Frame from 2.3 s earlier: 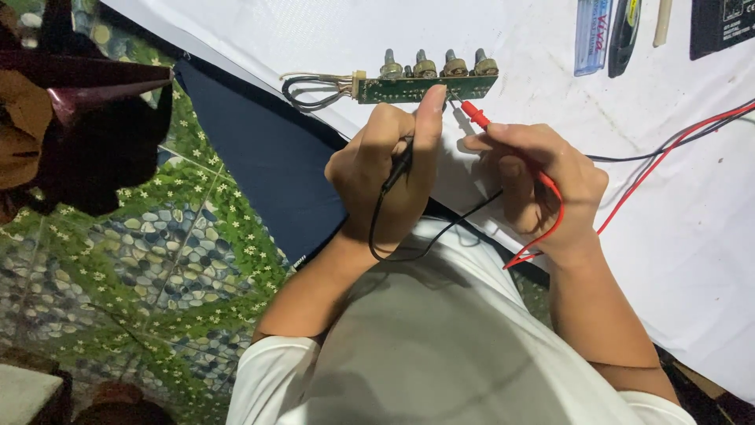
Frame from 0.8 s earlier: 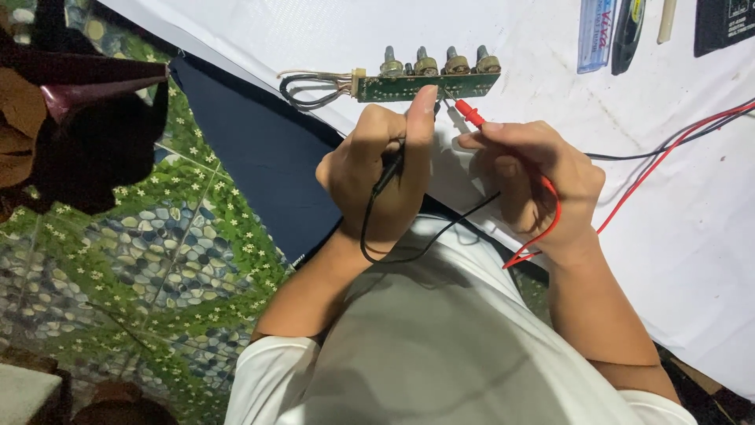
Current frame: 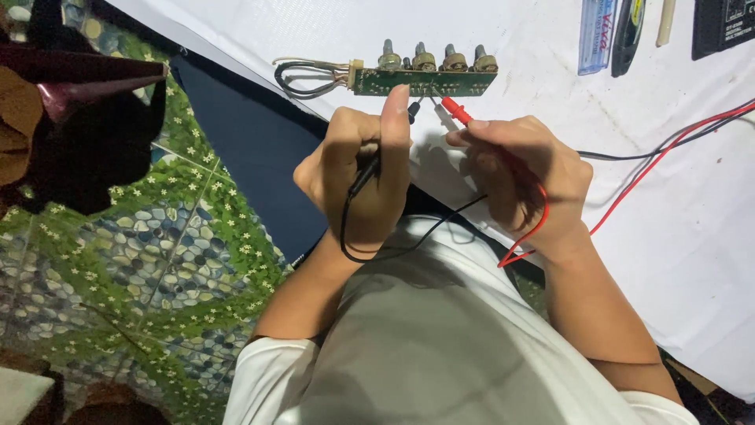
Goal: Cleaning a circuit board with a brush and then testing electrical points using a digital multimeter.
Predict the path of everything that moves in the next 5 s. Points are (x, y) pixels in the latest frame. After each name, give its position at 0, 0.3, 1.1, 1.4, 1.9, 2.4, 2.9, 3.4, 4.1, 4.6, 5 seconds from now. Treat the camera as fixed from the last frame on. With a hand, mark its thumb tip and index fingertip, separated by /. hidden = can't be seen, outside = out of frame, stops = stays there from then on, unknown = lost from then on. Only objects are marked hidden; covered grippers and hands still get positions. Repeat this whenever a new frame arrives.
green circuit board with four knobs: (422, 80) (422, 80) (422, 80) (422, 80) (422, 80) (422, 80) (422, 80) (422, 80) (422, 80) (426, 74) (457, 48)
red multimeter probe: (486, 136) (482, 135) (476, 131) (465, 135) (474, 126) (480, 130) (469, 124) (471, 115) (477, 123) (517, 118) (523, 64)
black multimeter probe: (382, 150) (381, 150) (364, 153) (363, 160) (352, 163) (346, 161) (338, 162) (343, 156) (333, 157) (358, 130) (378, 131)
left hand: (401, 99)/(386, 135) (399, 100)/(383, 132) (378, 94)/(371, 150) (380, 92)/(372, 155) (364, 97)/(363, 164) (352, 99)/(362, 159) (338, 103)/(354, 159) (343, 98)/(361, 149) (332, 92)/(355, 145) (368, 81)/(373, 128) (385, 83)/(383, 129)
right hand: (478, 150)/(478, 130) (475, 148)/(475, 129) (472, 144)/(471, 118) (470, 145)/(459, 120) (478, 134)/(461, 110) (480, 141)/(466, 113) (470, 139)/(455, 108) (472, 130)/(453, 98) (478, 134)/(462, 104) (494, 141)/(464, 112) (497, 97)/(511, 76)

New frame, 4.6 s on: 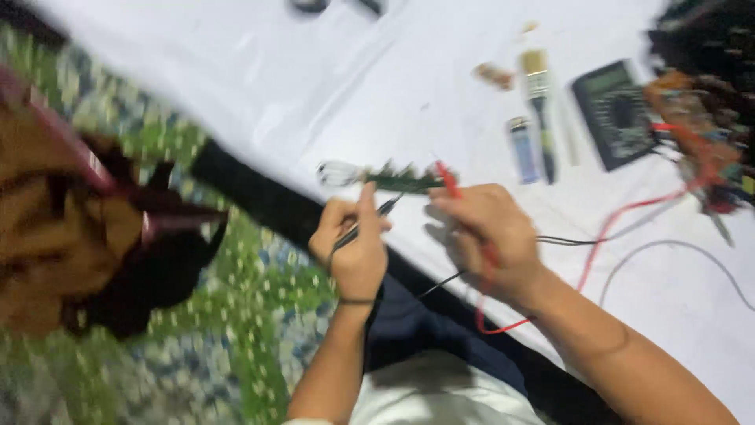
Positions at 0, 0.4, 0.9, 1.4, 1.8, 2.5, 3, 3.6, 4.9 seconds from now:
green circuit board with four knobs: (405, 183) (425, 175) (562, 178) (587, 208) (604, 210) (584, 205) stops
red multimeter probe: (461, 207) (465, 183) (616, 185) (637, 210) (666, 236) (631, 253) (626, 248) (624, 243) (617, 243)
black multimeter probe: (363, 224) (377, 223) (513, 211) (542, 217) (557, 213) (557, 211) (559, 202) stops
left hand: (371, 194)/(373, 224) (382, 193)/(380, 223) (539, 178)/(517, 213) (577, 190)/(550, 223) (599, 192)/(567, 214) (599, 195)/(567, 216) (601, 185)/(571, 207) (606, 182)/(571, 203) (598, 184)/(570, 205)
right hand: (450, 221)/(429, 204) (453, 203)/(457, 188) (582, 204)/(602, 181) (604, 225)/(619, 203) (674, 248)/(658, 220) (622, 251)/(621, 239) (621, 246)/(613, 238) (616, 243)/(613, 233) (612, 242)/(608, 230)

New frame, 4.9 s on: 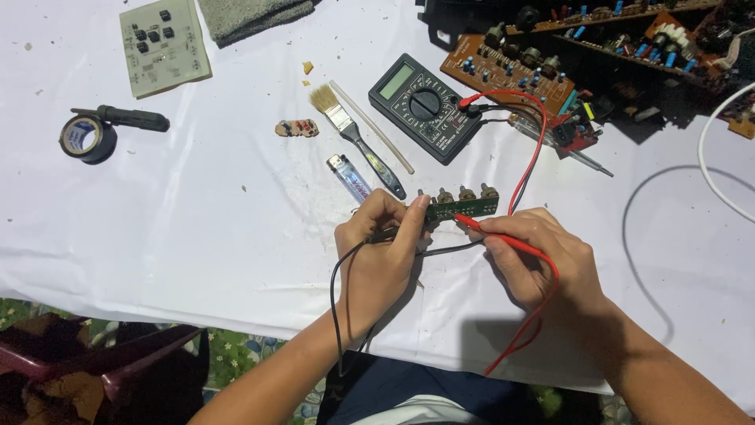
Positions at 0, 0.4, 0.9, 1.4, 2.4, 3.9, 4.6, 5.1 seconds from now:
red multimeter probe: (495, 234) (490, 234) (491, 235) (490, 235) (490, 236) (481, 236) stops
black multimeter probe: (399, 231) (397, 232) (398, 229) (397, 230) (396, 231) (383, 231) stops
left hand: (428, 199)/(418, 229) (428, 199)/(419, 228) (424, 197)/(418, 224) (426, 197)/(418, 226) (426, 199)/(418, 228) (411, 198)/(405, 224) (413, 198)/(406, 226) (406, 200)/(400, 227)
right hand: (490, 235)/(483, 224) (485, 239)/(477, 228) (484, 240)/(473, 224) (484, 243)/(472, 226) (485, 242)/(472, 227) (477, 242)/(467, 227) (476, 241)/(468, 228) (472, 246)/(463, 234)

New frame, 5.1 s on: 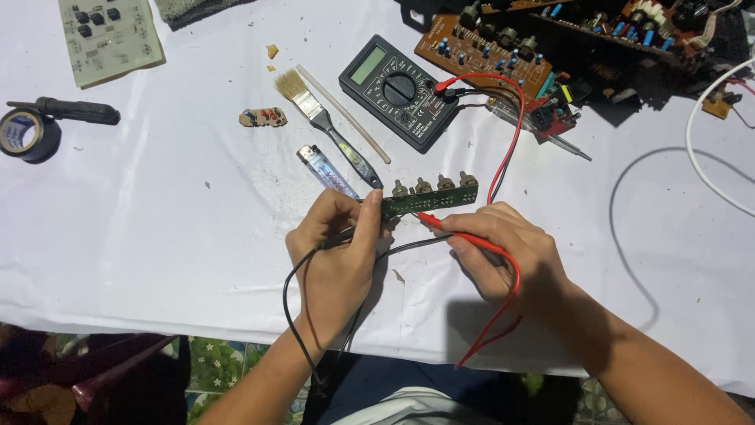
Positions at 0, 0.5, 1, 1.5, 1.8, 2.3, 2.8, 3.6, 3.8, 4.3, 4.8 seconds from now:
red multimeter probe: (459, 231) (457, 231) (451, 231) (450, 229) (448, 230) (446, 230) (444, 233) (446, 231) stops
black multimeter probe: (355, 231) (351, 230) (347, 229) (346, 229) (342, 229) (343, 233) (345, 231) (340, 230) (342, 230) (342, 229) (331, 233)
left hand: (381, 194)/(376, 224) (378, 194)/(374, 223) (373, 190)/(370, 221) (372, 190)/(368, 219) (366, 188)/(364, 219) (366, 195)/(360, 225) (368, 194)/(363, 226) (362, 192)/(361, 221) (365, 193)/(363, 221) (366, 191)/(362, 220) (354, 190)/(351, 221)
right hand: (453, 239)/(444, 226) (450, 238)/(441, 225) (445, 235)/(436, 223) (441, 234)/(434, 222) (440, 233)/(433, 221) (438, 234)/(430, 225) (438, 237)/(431, 228) (442, 236)/(433, 224) (439, 234)/(431, 223) (438, 233)/(430, 221) (436, 231)/(427, 218)

